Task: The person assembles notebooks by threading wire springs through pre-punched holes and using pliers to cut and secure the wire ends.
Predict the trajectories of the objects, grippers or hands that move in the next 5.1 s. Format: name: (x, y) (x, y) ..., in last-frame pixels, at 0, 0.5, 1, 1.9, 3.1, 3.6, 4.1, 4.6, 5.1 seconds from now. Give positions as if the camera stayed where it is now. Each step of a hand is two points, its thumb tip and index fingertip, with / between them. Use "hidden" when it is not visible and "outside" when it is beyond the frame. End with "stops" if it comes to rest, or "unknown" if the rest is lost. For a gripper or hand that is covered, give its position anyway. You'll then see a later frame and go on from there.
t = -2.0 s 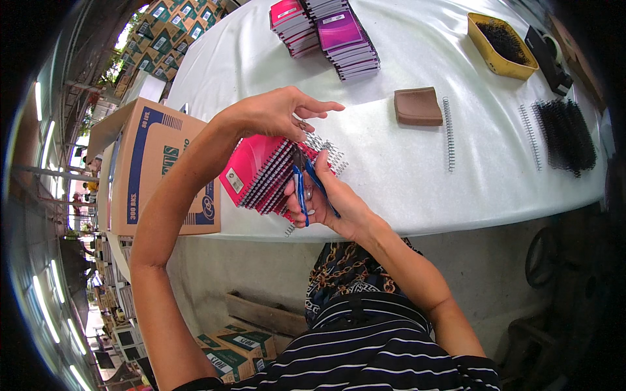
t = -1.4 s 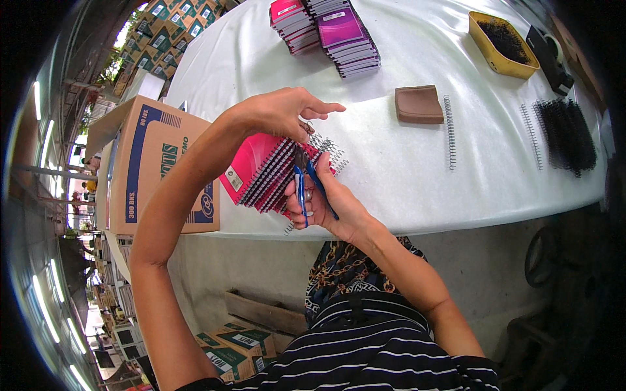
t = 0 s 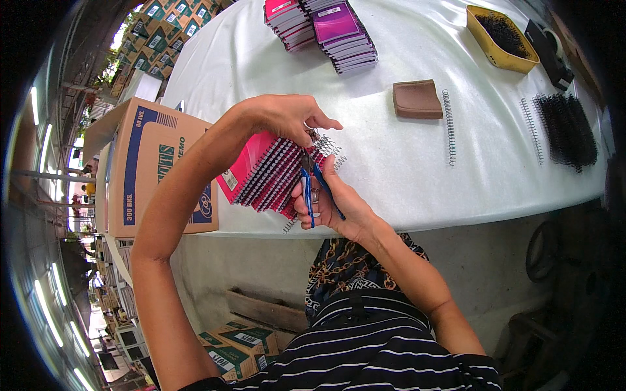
blue-handled cutting pliers: (310, 178) (313, 177) (313, 179) (320, 178) (326, 181) (328, 189) (331, 183) (337, 187) (337, 195)
bunch of black wire spring offcuts: (312, 135) (321, 138) (325, 140) (329, 143) (335, 148) (339, 150) (342, 148) hidden hidden
left hand: (306, 145)/(336, 127) (309, 147)/(335, 134) (309, 149)/(329, 138) (317, 148)/(337, 140) (322, 151)/(343, 139) (323, 151)/(347, 137) (324, 148)/(348, 138) (328, 152)/(350, 142) (331, 156)/(342, 149)
right hand: (332, 155)/(298, 195) (333, 158)/(306, 200) (333, 159)/(309, 200) (337, 155)/(313, 195) (341, 157)/(320, 194) (344, 166)/(317, 203) (347, 162)/(325, 198) (352, 165)/(331, 200) (351, 173)/(325, 210)

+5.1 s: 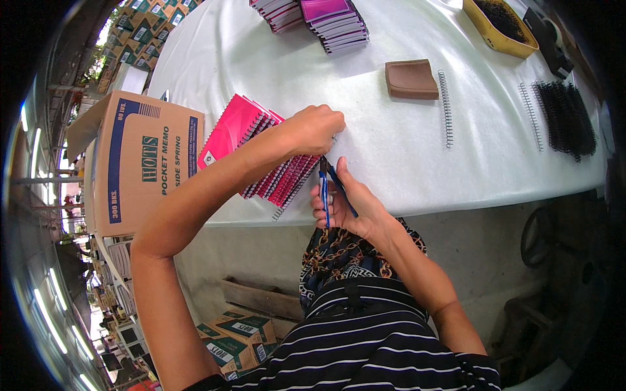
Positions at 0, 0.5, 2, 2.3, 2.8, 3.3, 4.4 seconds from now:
blue-handled cutting pliers: (328, 180) (331, 181) (399, 126) (406, 130) (329, 209) hidden (354, 186)
bunch of black wire spring offcuts: hidden hidden (346, 124) (353, 108) (487, 11) hidden hidden
left hand: (320, 140)/(332, 131) (321, 145)/(337, 129) (335, 130)/(352, 113) (372, 104)/(378, 89) (499, 2)/(493, 0) outside (298, 199)/(280, 186)
right hand: (342, 157)/(316, 196) (345, 156)/(319, 196) (380, 130)/(398, 145) (389, 142)/(418, 136) (347, 210)/(339, 198) (478, 48)/(477, 37) (352, 204)/(363, 176)

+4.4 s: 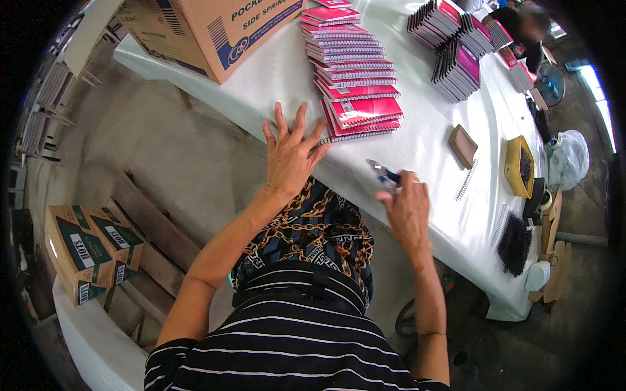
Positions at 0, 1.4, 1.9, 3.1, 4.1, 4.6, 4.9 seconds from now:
blue-handled cutting pliers: (387, 178) (401, 183) (359, 163) (354, 160) (367, 157) (368, 155) (359, 157)
left hand: (329, 148)/(323, 125) (476, 166)/(487, 139) (413, 105)/(443, 65) (335, 138)/(309, 75) (338, 144)/(340, 83) (336, 140)/(348, 89) (340, 139)/(348, 87)
right hand: (375, 189)/(399, 177) (384, 178)/(410, 171) (352, 171)/(374, 165) (347, 169)/(371, 160) (359, 156)/(370, 168) (358, 162)/(380, 157) (352, 163)/(376, 157)

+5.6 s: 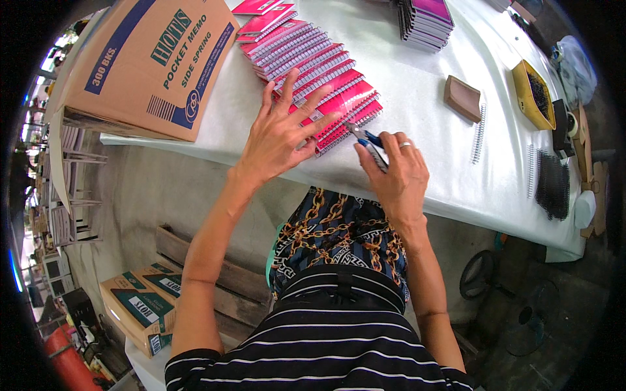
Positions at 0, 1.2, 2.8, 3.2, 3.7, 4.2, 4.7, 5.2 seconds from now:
blue-handled cutting pliers: (367, 140) (398, 137) (398, 133) (410, 138) (431, 123) (458, 128) stops
left hand: (309, 137)/(341, 113) (315, 146)/(332, 110) (309, 146)/(321, 117) (358, 114)/(365, 94) (353, 119)/(361, 98) (345, 107)/(357, 82) (344, 105)/(356, 72) (340, 101)/(342, 69)
right hand: (361, 148)/(383, 146) (387, 156)/(397, 133) (378, 151)/(389, 125) (400, 158)/(412, 136) (414, 138)/(428, 125) (371, 101)/(369, 83) (364, 89)/(367, 80) (367, 94)/(358, 82)

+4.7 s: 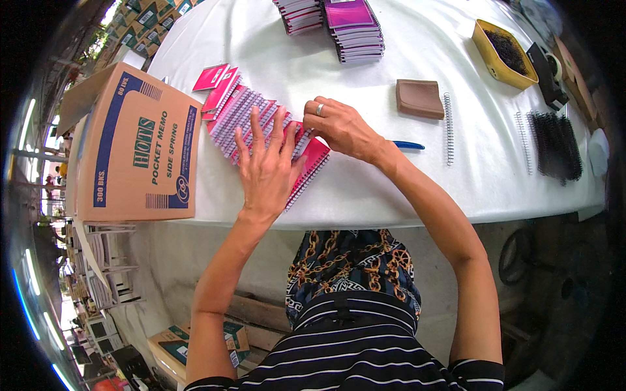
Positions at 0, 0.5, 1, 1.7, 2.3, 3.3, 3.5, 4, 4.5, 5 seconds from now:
blue-handled cutting pliers: (399, 147) (399, 147) (399, 147) (399, 147) hidden (352, 117) (310, 127) (307, 138) (302, 144) (306, 146)
left hand: (299, 156)/(296, 123) (295, 152)/(285, 124) (307, 151)/(294, 120) (313, 170)/(305, 125) (317, 169)/(301, 125) (310, 191)/(290, 151) (307, 193)/(294, 156) (300, 198)/(290, 159) (302, 185)/(295, 159) (305, 187)/(298, 159)
right hand: (312, 134)/(309, 126) (316, 138)/(302, 130) (329, 136)/(319, 132) (328, 161)/(321, 150) (351, 146)/(349, 115) (353, 125)/(358, 115) (320, 129)/(330, 133) (342, 142)/(331, 125) (338, 134)/(330, 142) (344, 141)/(328, 142)

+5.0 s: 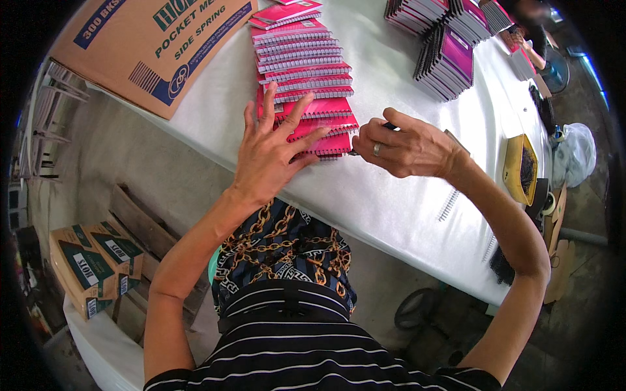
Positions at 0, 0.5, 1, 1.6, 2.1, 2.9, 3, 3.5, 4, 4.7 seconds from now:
blue-handled cutting pliers: (376, 136) (381, 114) (374, 122) (373, 93) (358, 104) (373, 75) (371, 76) (396, 76) (363, 62) (364, 71)
left hand: (312, 160)/(328, 131) (323, 141)/(327, 126) (321, 148)/(328, 136) (319, 122)/(322, 110) (322, 130)/(330, 121) (318, 99)/(322, 76) (319, 102)/(322, 79) (320, 106)/(321, 78) (316, 90)/(315, 54) (320, 93)/(318, 56)
right hand: (379, 146)/(368, 137) (389, 121)/(380, 118) (384, 126)/(385, 122) (385, 105)/(364, 98) (376, 103)/(374, 100) (388, 87)/(366, 78) (385, 87)/(363, 79) (380, 103)/(383, 101) (379, 70)/(361, 67) (380, 75)/(371, 71)

